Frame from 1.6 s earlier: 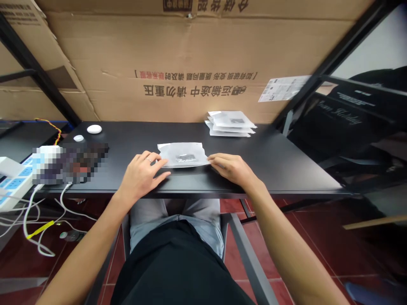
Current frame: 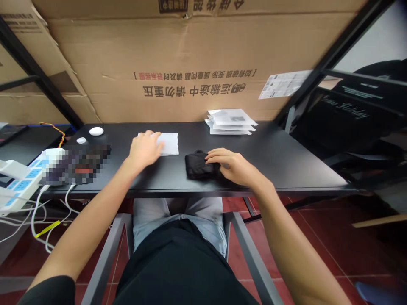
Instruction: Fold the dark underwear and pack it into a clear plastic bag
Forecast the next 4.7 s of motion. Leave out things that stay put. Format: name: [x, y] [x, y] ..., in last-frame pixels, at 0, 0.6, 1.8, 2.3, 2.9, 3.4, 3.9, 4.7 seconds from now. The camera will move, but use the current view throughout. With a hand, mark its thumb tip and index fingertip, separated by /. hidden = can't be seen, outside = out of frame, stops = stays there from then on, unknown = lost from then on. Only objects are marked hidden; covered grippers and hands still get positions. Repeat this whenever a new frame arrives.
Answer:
translucent plastic bag: [162, 144] [143, 131] stops
dark underwear: [202, 165] [193, 160] [183, 159] [171, 156] [176, 154] [174, 165] [180, 168] [174, 165]
left hand: [162, 143]/[160, 135] [158, 132]/[154, 125] [175, 166]/[167, 148] [138, 154]/[134, 144] [135, 146]/[136, 145] [162, 168]/[158, 152] [159, 160]/[160, 149] [158, 164]/[153, 150]
right hand: [223, 166]/[204, 165] [198, 163]/[193, 164] [198, 163]/[194, 166] [204, 160]/[202, 162] [213, 144]/[212, 144] [193, 180]/[187, 175] [204, 162]/[201, 158] [189, 175]/[188, 153]

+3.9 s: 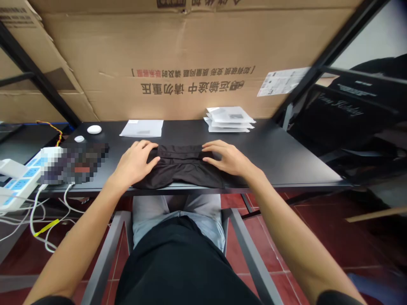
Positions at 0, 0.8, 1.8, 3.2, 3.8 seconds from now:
translucent plastic bag: [230, 115] [230, 115] [224, 112] [177, 156] [185, 156]
dark underwear: [179, 166] [174, 163] [176, 173] stops
left hand: [158, 158]/[159, 147] [157, 162]/[152, 148] [152, 154]/[143, 138] [203, 163]/[202, 167] [166, 171]/[167, 164]
right hand: [203, 160]/[201, 155] [188, 173]/[188, 151] [241, 113]/[240, 111] [210, 165]/[207, 170] [213, 162]/[213, 165]

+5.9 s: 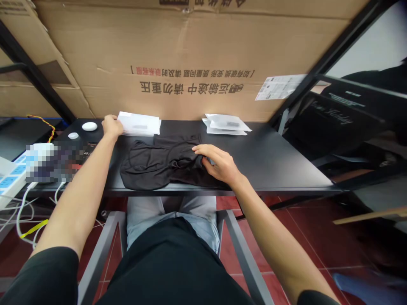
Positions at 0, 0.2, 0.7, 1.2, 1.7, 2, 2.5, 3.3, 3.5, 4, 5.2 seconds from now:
dark underwear: [195, 158] [193, 159] [196, 153] [189, 152] [186, 153] [170, 151] [171, 152] [174, 162] stops
left hand: [125, 123]/[122, 119] [128, 120]/[121, 112] [196, 156]/[192, 148] [174, 155]/[175, 144] [178, 158]/[177, 151] [142, 149]/[139, 140] [141, 148]/[142, 142] [136, 193]/[146, 175] [138, 188]/[145, 177] [155, 147]/[159, 147] [159, 168]/[156, 148]
right hand: [203, 157]/[192, 155] [203, 152]/[194, 151] [214, 155]/[204, 155] [205, 161]/[203, 161] [203, 161]/[201, 163] [203, 160]/[201, 163] [200, 151]/[196, 144] [214, 188]/[214, 190] [214, 185]/[213, 185] [207, 146]/[204, 147] [194, 164]/[192, 151]

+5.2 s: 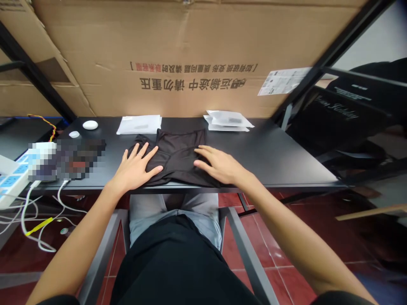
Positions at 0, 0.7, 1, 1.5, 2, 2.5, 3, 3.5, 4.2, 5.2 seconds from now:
translucent plastic bag: [230, 119] [222, 115] [192, 127] [174, 147] [177, 149] [181, 149] [178, 150] [183, 150] [176, 142] [141, 122]
dark underwear: [176, 158] [176, 172] stops
dark underwear: hidden hidden hidden hidden hidden hidden hidden [182, 150] [179, 149] [196, 149]
left hand: [161, 166]/[157, 146] [158, 163]/[153, 143] [155, 151]/[150, 132] [172, 157]/[176, 158] [191, 163]/[192, 157] [180, 156]/[177, 160] [160, 162]/[161, 154] [172, 139]/[172, 141] [168, 140]/[164, 147] [124, 121]/[120, 114]
right hand: [196, 161]/[194, 147] [233, 121]/[234, 119] [204, 136]/[200, 131] [191, 158]/[181, 153] [205, 159]/[203, 163] [207, 157]/[206, 162] [208, 155]/[206, 159] [195, 159]/[184, 155] [187, 142]/[182, 143] [210, 142]/[202, 141]

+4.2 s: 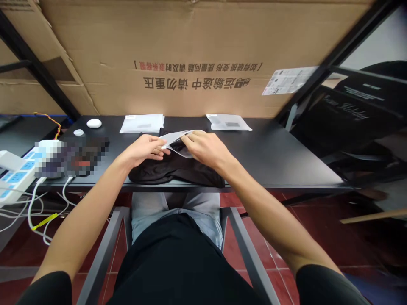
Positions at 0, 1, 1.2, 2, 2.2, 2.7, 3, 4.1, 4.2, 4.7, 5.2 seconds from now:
translucent plastic bag: [179, 141] [144, 121] stops
dark underwear: [181, 148] [199, 149] [199, 145] [197, 145] [186, 143] [184, 147] [170, 147] [177, 157] [178, 157] [182, 157] [182, 154]
left hand: [171, 140]/[166, 147] [126, 120]/[123, 113] [144, 116]/[141, 106] [187, 143]/[190, 134] [164, 146]/[165, 131] [169, 142]/[170, 136] [138, 139]/[132, 127] [137, 177]/[142, 165] [150, 181]/[159, 160] [159, 165]/[166, 157] [161, 121]/[164, 112]
right hand: [189, 142]/[184, 142] [213, 142]/[205, 141] [214, 143]/[206, 139] [205, 157]/[202, 157] [205, 158]/[202, 157] [204, 158]/[201, 158] [203, 153]/[203, 155] [216, 186]/[214, 184] [213, 184]/[206, 177] [213, 169]/[207, 167] [209, 124]/[211, 118]

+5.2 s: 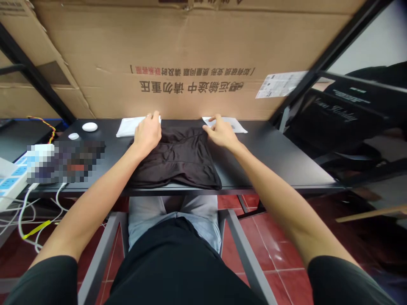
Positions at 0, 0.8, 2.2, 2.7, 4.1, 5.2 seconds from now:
translucent plastic bag: [229, 125] [229, 125] [186, 133] [181, 149] stops
dark underwear: [178, 158] [175, 156] [180, 169] stops
left hand: [158, 124]/[161, 115] [159, 159]/[149, 141] [161, 161]/[147, 140] [179, 161]/[185, 155] [155, 160]/[156, 159] [167, 148]/[159, 161]
right hand: [205, 127]/[208, 121] [173, 178]/[165, 160] [207, 136]/[201, 132] [208, 159]/[201, 158] [208, 159]/[211, 163] [188, 154]/[184, 154]

